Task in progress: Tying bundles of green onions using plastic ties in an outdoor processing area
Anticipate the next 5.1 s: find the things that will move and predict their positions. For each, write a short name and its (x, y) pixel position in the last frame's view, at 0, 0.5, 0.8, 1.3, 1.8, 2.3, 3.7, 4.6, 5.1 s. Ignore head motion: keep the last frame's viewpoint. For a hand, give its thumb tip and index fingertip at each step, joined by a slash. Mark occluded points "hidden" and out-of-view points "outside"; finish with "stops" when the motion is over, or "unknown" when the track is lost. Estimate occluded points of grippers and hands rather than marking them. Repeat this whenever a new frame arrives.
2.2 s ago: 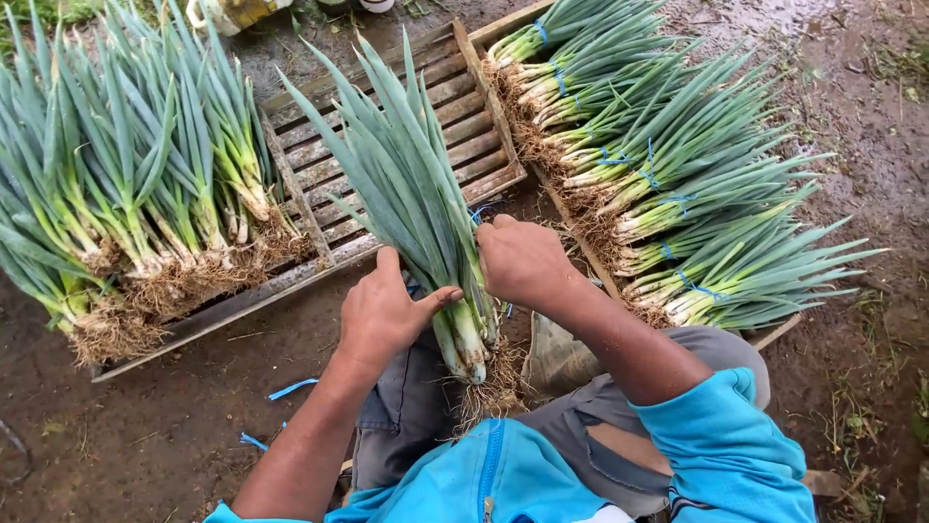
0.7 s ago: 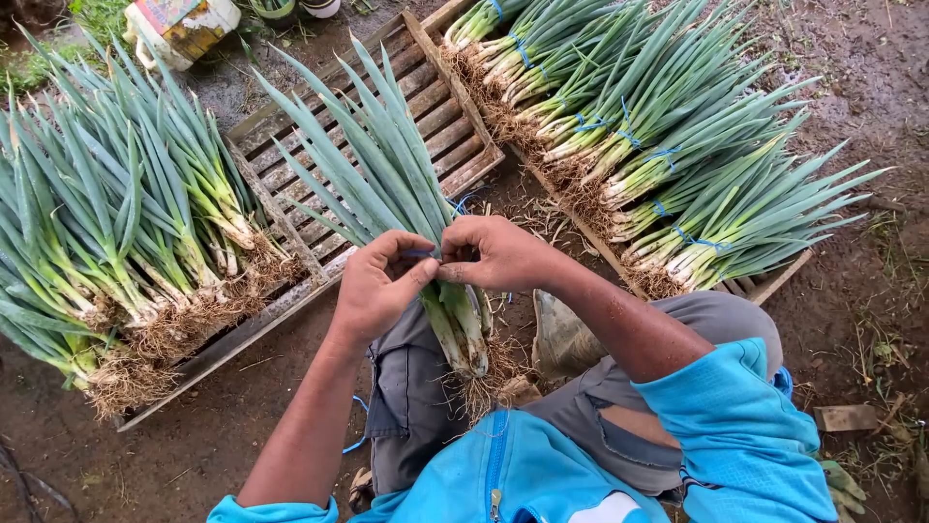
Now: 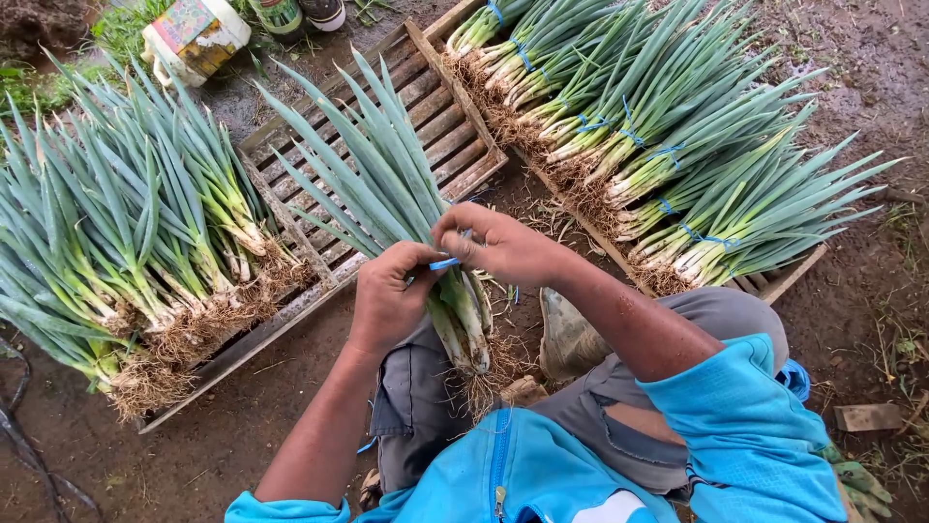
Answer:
blue plastic tie: (444, 263) (409, 271) (419, 282) (467, 216) (443, 262) (441, 273) (434, 271) (398, 287) (415, 281)
left hand: (443, 264)/(447, 257) (435, 257)/(428, 259) (442, 266)/(434, 264) (444, 273)/(443, 287) (446, 272)/(450, 280) (438, 280)/(437, 289) (416, 273)/(407, 279) (412, 269)/(404, 274) (415, 286)/(413, 264)
right hand: (444, 238)/(434, 241) (443, 255)/(454, 253) (448, 276)/(452, 272) (447, 265)/(441, 254) (441, 261)/(449, 252) (448, 263)/(459, 262) (454, 232)/(457, 239) (445, 275)/(437, 281) (443, 275)/(436, 282)

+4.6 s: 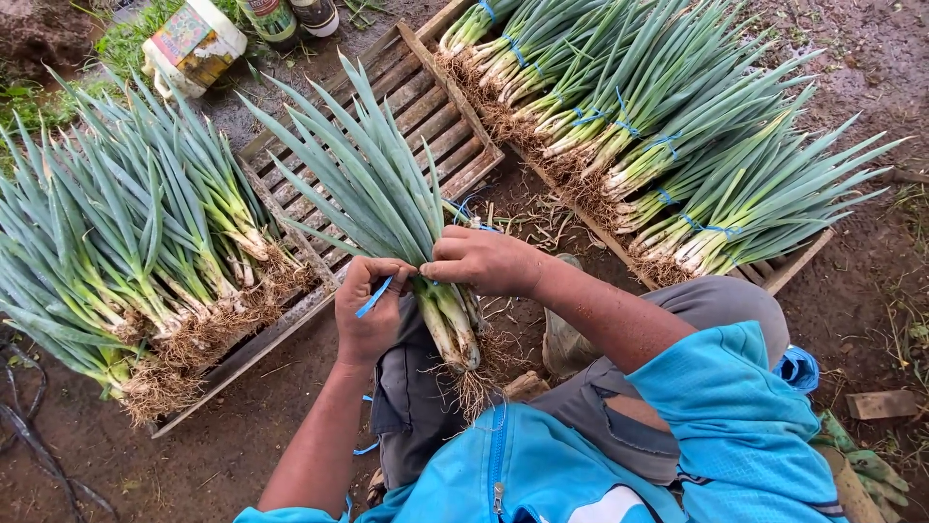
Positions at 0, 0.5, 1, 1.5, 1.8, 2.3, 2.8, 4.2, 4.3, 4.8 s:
bundle of green onions: (404, 225) (402, 226) (399, 226) (402, 229) (407, 226) (406, 224) (404, 224) (453, 219) (446, 218) (433, 209)
blue plastic tie: (392, 285) (408, 278) (408, 281) (407, 262) (406, 258) (409, 256) (402, 265) (393, 276) (392, 275) (386, 271)
left hand: (405, 266)/(397, 272) (408, 283)/(405, 261) (411, 282)/(402, 282) (372, 266)/(382, 275) (378, 248)/(382, 258) (404, 268)/(401, 254) (399, 268)/(390, 267) (427, 260)/(431, 254) (424, 262)/(426, 264) (415, 263)/(413, 266)
right hand: (438, 271)/(431, 277) (435, 271)/(430, 278) (435, 272)/(429, 278) (440, 252)/(435, 258) (436, 257)/(431, 264) (433, 257)/(428, 262) (427, 270)/(429, 276) (408, 240)/(396, 241) (404, 263)/(387, 232) (420, 268)/(425, 261)

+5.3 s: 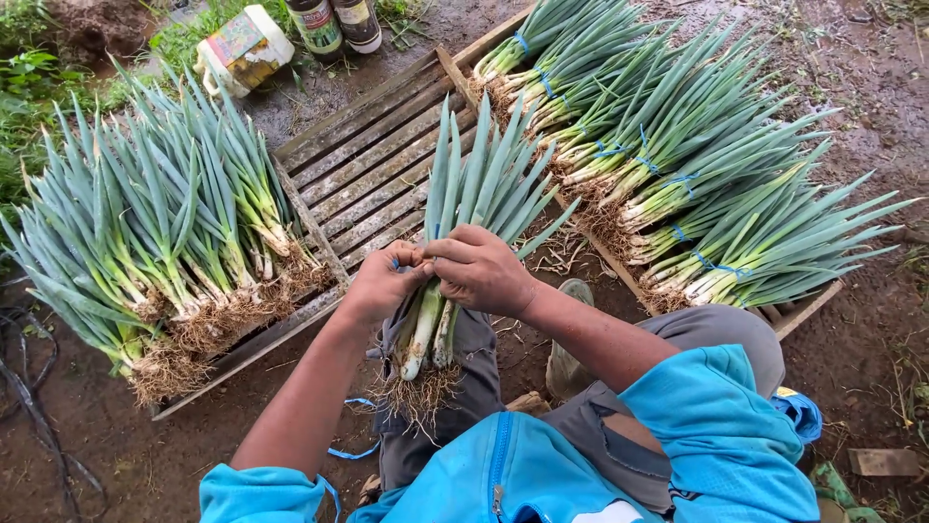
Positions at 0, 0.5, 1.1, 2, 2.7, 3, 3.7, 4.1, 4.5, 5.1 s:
bundle of green onions: (460, 218) (469, 222) (452, 221) (455, 224) (482, 240) (556, 202) (822, 177) (746, 212) (749, 208) (745, 200)
blue plastic tie: (404, 267) (427, 300) (421, 258) (432, 268) (462, 275) (528, 247) (778, 193) (693, 225) stops
left hand: (441, 272)/(433, 278) (430, 257)/(430, 269) (428, 269)/(429, 267) (411, 270)/(407, 271) (448, 279)/(447, 281) (514, 247)/(512, 247) (470, 160)/(474, 141) (463, 172)/(468, 156) (446, 183)/(452, 165) (435, 208)/(428, 192)
right hand: (443, 267)/(440, 276) (444, 260)/(443, 264) (433, 266)/(434, 265) (455, 271)/(443, 263) (460, 272)/(467, 262) (513, 243)/(521, 223) (775, 180)/(811, 185) (684, 232)/(723, 248) (689, 230)/(735, 241) (677, 194)/(684, 182)

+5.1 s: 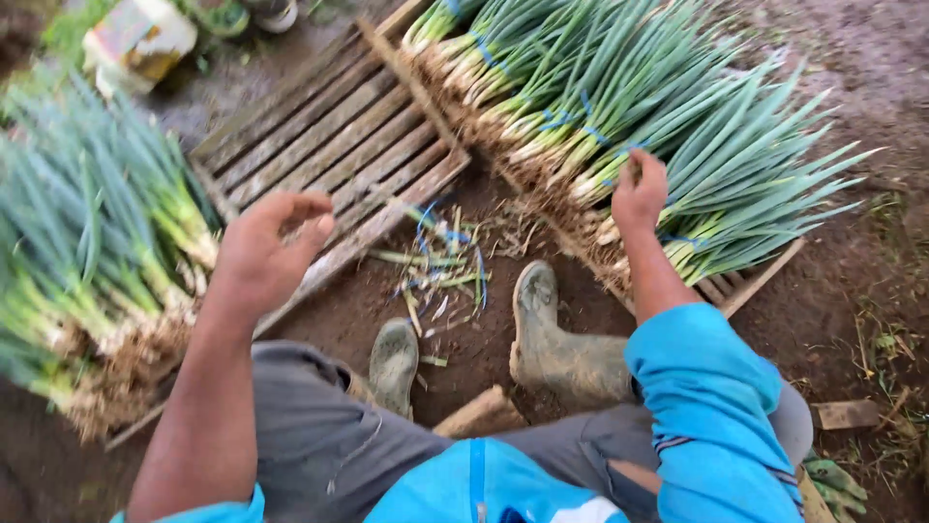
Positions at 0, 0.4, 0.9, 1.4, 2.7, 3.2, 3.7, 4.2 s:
blue plastic tie: hidden hidden (441, 231) (453, 237) (413, 207) (421, 180) (416, 160) (531, 183)
left hand: (339, 224)/(331, 205) (236, 243)/(265, 250) (254, 207)/(257, 224) (275, 213)/(284, 196) (366, 206)/(365, 217) (329, 184)/(326, 197) (299, 183)/(300, 200) (261, 179)/(268, 196)
right hand: (626, 167)/(632, 154) (505, 161)/(541, 168) (464, 222)/(457, 211) (470, 256)/(472, 254) (464, 207)/(464, 214) (524, 153)/(530, 178) (590, 105)/(584, 110) (625, 82)/(620, 101)

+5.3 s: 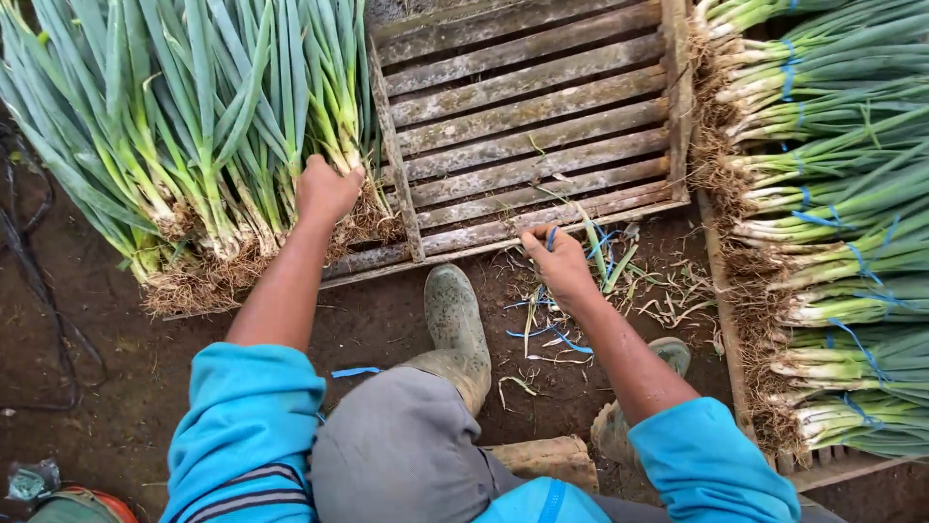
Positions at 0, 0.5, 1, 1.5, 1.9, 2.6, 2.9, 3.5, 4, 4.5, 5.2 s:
blue plastic tie: (552, 247) (494, 237) (495, 278) (467, 186) (483, 280) (493, 282) (536, 274) (521, 285) (517, 288) (513, 290) (518, 280)
bunch of green onions: (334, 87) (358, 89) (430, 106) (426, 112) (428, 113) (451, 83) (553, 86) (553, 113) stops
handful of green onions: hidden hidden hidden hidden hidden (344, 115) (344, 115) (349, 111) (344, 114) (351, 115) (476, 109)
left hand: (370, 178)/(335, 174) (391, 180)/(374, 153) (381, 179)/(327, 153) (376, 189)/(335, 171) (437, 190)/(401, 177) (477, 185)/(443, 138) (532, 188)/(507, 140) (380, 181)/(312, 161) (371, 189)/(322, 173) (380, 198)/(331, 166) (456, 176)/(424, 152)
right hand: (526, 234)/(524, 235) (468, 222)/(467, 217) (442, 204)/(472, 180) (441, 202)/(460, 181) (433, 199)/(445, 187) (465, 187)/(469, 179) (538, 190)/(546, 174) (494, 200)/(511, 172) (477, 207)/(492, 178) (468, 211)/(482, 182) (491, 194)/(515, 169)

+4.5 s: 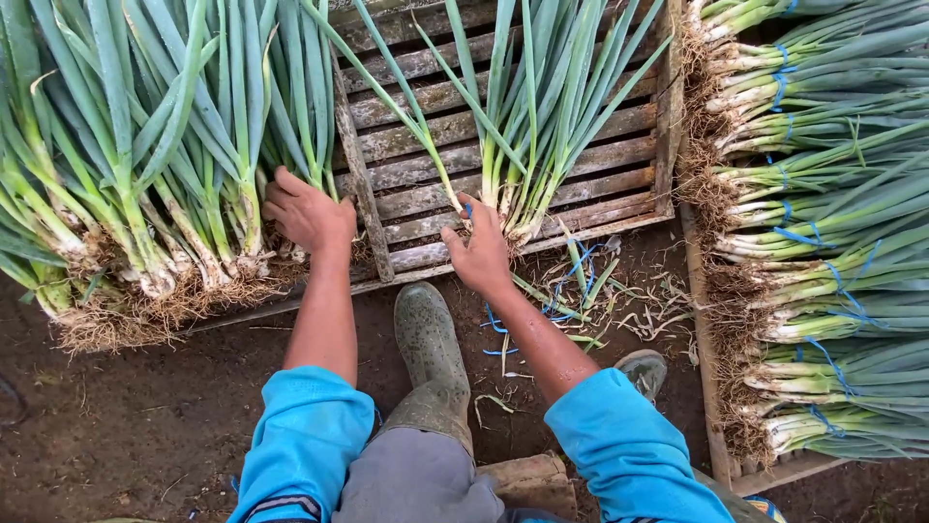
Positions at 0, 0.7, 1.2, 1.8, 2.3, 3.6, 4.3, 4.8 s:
blue plastic tie: (493, 317) (498, 306) (492, 272) (496, 276) (512, 282) (518, 328) (679, 391) (891, 474)
bunch of green onions: (540, 123) (540, 123) (540, 123) (540, 123) (540, 123) (567, 173) outside outside
handful of green onions: (305, 116) (450, 123) (420, 126) hidden hidden outside stops
handful of thick green onions: (152, 160) (152, 160) (172, 134) (383, 147) (400, 131) (415, 159) stops
left hand: (342, 207)/(283, 174) (430, 195)/(392, 165) (268, 178)/(117, 149) (301, 181)/(247, 156) (381, 190)/(342, 159) (635, 267)/(568, 236) outside/(789, 448) outside/(774, 512)
right hand: (443, 230)/(459, 196) (469, 213)/(494, 182) (417, 224)/(429, 188) (445, 231)/(451, 212) (421, 224)/(440, 200) (528, 286)/(523, 248) outside (832, 491)/(849, 457)

